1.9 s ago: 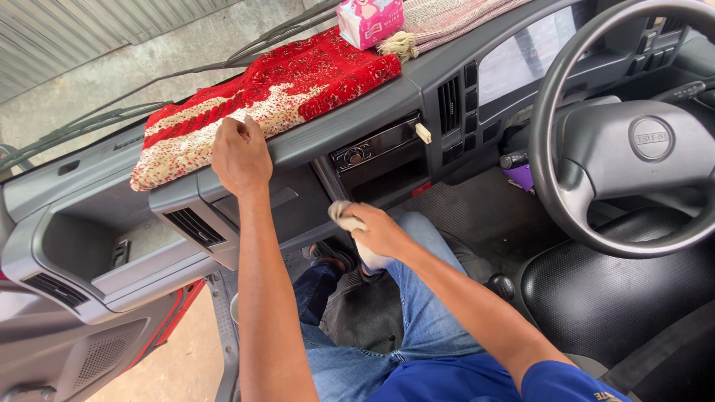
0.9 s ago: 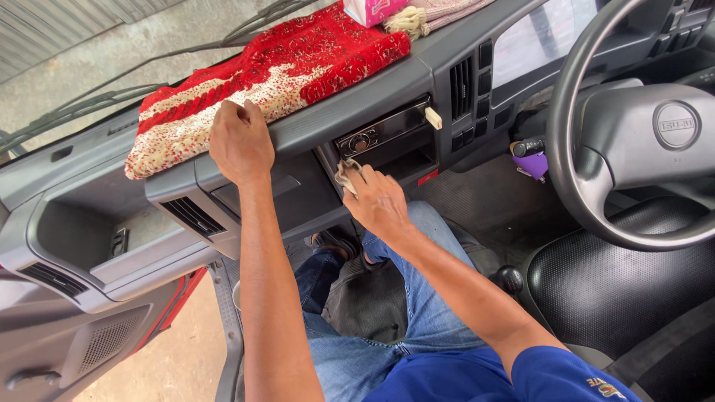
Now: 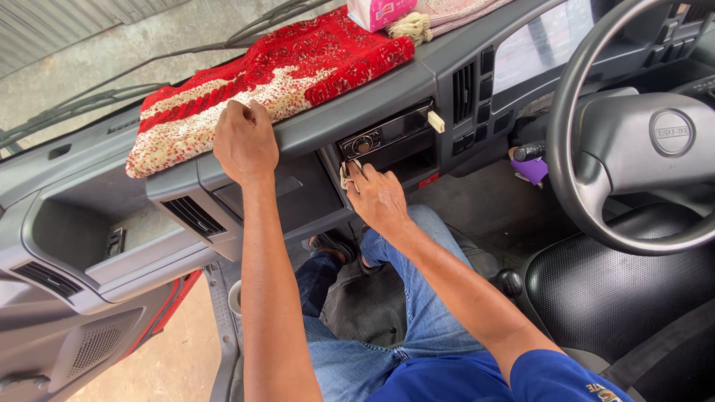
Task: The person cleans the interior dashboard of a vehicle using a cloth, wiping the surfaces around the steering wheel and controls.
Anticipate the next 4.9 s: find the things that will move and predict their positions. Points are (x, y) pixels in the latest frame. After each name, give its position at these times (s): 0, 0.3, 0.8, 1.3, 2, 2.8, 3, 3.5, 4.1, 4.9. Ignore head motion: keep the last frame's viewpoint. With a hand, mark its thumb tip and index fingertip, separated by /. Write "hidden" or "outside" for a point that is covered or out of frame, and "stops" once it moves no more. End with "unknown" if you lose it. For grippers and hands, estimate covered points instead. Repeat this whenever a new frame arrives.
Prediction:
beige cleaning cloth: (349, 176) (362, 211) (374, 275) (401, 316) (380, 278) (362, 220) (356, 221) (348, 216) (348, 206) (343, 203)
left hand: (254, 103)/(250, 122) (255, 104)/(249, 120) (352, 273)/(351, 271) (379, 323)/(369, 311) (348, 226)/(347, 218) (346, 178)/(337, 182) (349, 172)/(330, 177) (271, 95)/(255, 125) (269, 88)/(252, 124) (270, 89)/(254, 123)
right hand: (350, 184)/(348, 162) (367, 205)/(366, 190) (389, 262)/(383, 245) (402, 275)/(397, 277) (360, 236)/(359, 228) (349, 189)/(344, 185) (348, 180)/(345, 180) (340, 165)/(349, 163) (338, 173)/(338, 161) (338, 162)/(344, 159)

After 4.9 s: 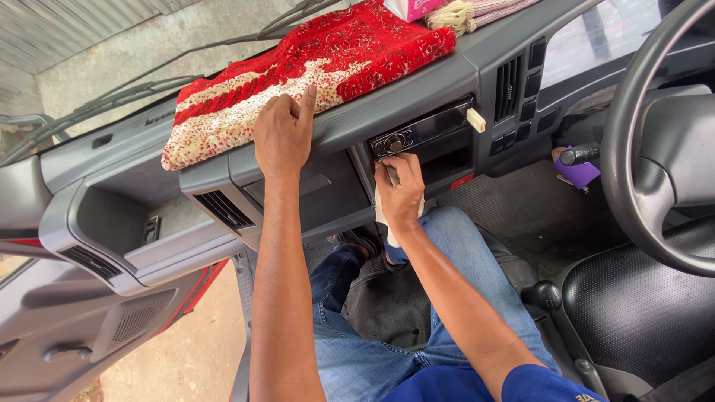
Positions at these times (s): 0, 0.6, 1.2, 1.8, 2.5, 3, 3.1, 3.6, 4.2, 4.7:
beige cleaning cloth: (381, 205) (385, 212) (384, 220) (392, 221) (395, 227) (395, 218) (382, 218) (395, 226) (396, 214) (422, 186)
right hand: (377, 164)/(383, 160) (378, 172)/(379, 163) (380, 179)/(378, 158) (389, 186)/(382, 159) (392, 181)/(390, 172) (398, 193)/(390, 183) (389, 183)/(382, 169) (379, 180)/(384, 173) (392, 182)/(393, 177) (434, 136)/(439, 126)

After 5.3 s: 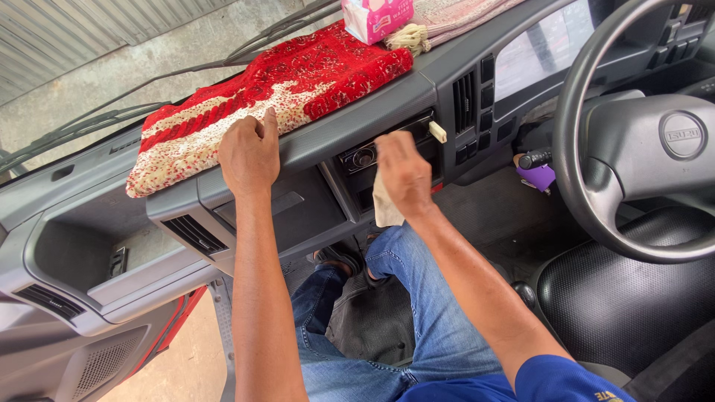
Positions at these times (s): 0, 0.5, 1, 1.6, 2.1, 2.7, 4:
beige cleaning cloth: (385, 203) (404, 203) (399, 196) (387, 199) (388, 200) (398, 191) (453, 150)
left hand: (271, 110)/(261, 142) (272, 112)/(261, 143) (270, 109)/(259, 141) (269, 111)/(257, 140) (268, 111)/(258, 141) (268, 110)/(258, 138) (327, 103)/(305, 119)
right hand: (381, 148)/(381, 140) (350, 163)/(348, 155) (344, 180)/(340, 169) (382, 150)/(382, 143) (388, 153)/(384, 141) (403, 150)/(404, 134) (461, 117)/(473, 96)

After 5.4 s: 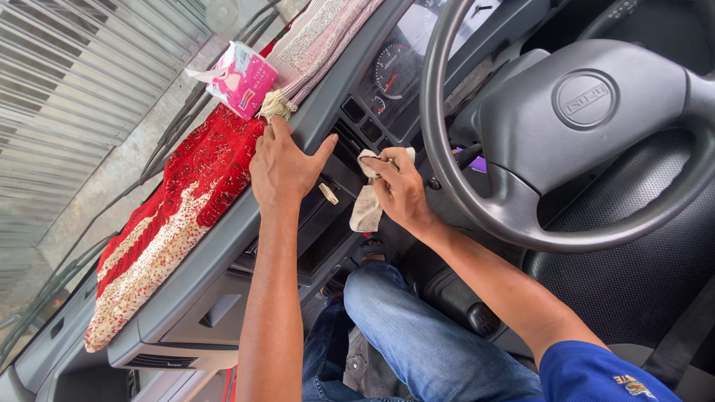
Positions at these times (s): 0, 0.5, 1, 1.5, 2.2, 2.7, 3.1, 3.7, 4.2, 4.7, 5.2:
beige cleaning cloth: (368, 201) (364, 211) (363, 207) (365, 208) (367, 210) (364, 206) (357, 204) (371, 196) (373, 199) (358, 209) (358, 219)
right hand: (377, 174)/(365, 157) (361, 181)/(357, 168) (354, 174)/(347, 157) (374, 186)/(362, 155) (373, 188)/(359, 162) (350, 177)/(343, 159) (343, 165)/(336, 152) (369, 190)/(386, 164) (374, 193)/(387, 183) (338, 161)/(336, 140) (343, 167)/(333, 139)

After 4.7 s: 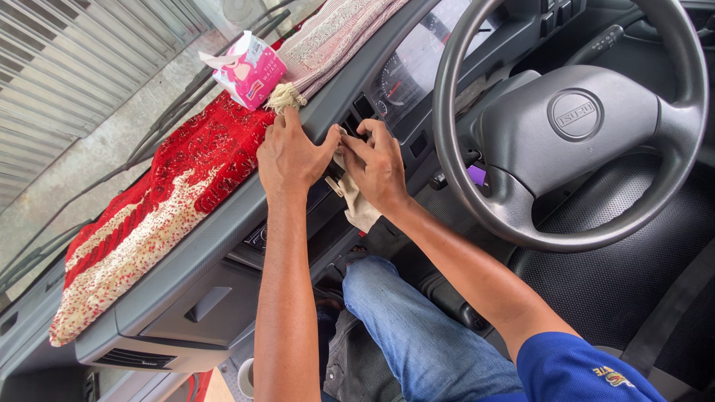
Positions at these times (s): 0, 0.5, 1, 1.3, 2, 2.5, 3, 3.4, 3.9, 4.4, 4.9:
beige cleaning cloth: (357, 201) (356, 210) (363, 212) (377, 190) (368, 196) (370, 186) (364, 200) (367, 197) (369, 190) (367, 198) (368, 202)
right hand: (342, 153)/(342, 133) (345, 160)/(339, 132) (352, 173)/(352, 144) (378, 144)/(370, 123) (364, 150)/(355, 132) (359, 131)/(361, 121) (349, 137)/(351, 130) (351, 135)/(351, 124) (349, 130)/(355, 117) (349, 143)/(343, 123) (347, 146)/(347, 137)

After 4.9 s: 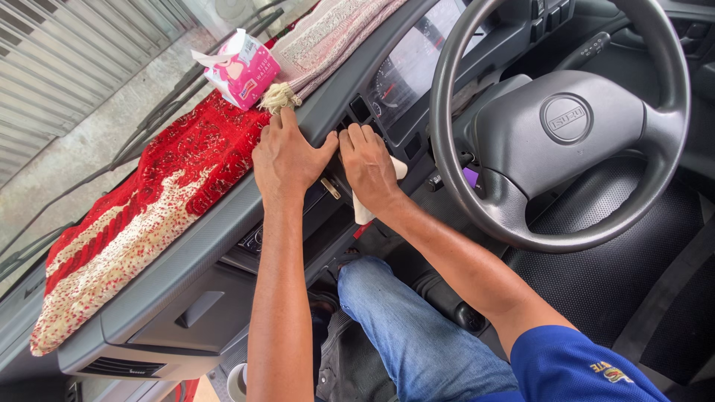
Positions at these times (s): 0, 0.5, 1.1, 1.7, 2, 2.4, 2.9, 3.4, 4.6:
beige cleaning cloth: (363, 205) (372, 188) (371, 200) (374, 197) (375, 205) (370, 201) (370, 211) (371, 211) (390, 212)
left hand: (334, 135)/(292, 123) (333, 137)/(292, 122) (335, 139)/(294, 125) (337, 138)/(295, 125) (336, 138)/(295, 128) (335, 149)/(335, 125) (336, 152)/(344, 128) (337, 150)/(339, 133) (338, 147)/(338, 130)
right hand: (342, 150)/(343, 141) (370, 134)/(369, 124) (358, 145)/(357, 139) (369, 159)/(370, 148) (370, 174)/(370, 164) (365, 168)/(364, 158) (361, 162)/(364, 154) (365, 170)/(360, 158) (375, 180)/(382, 171)

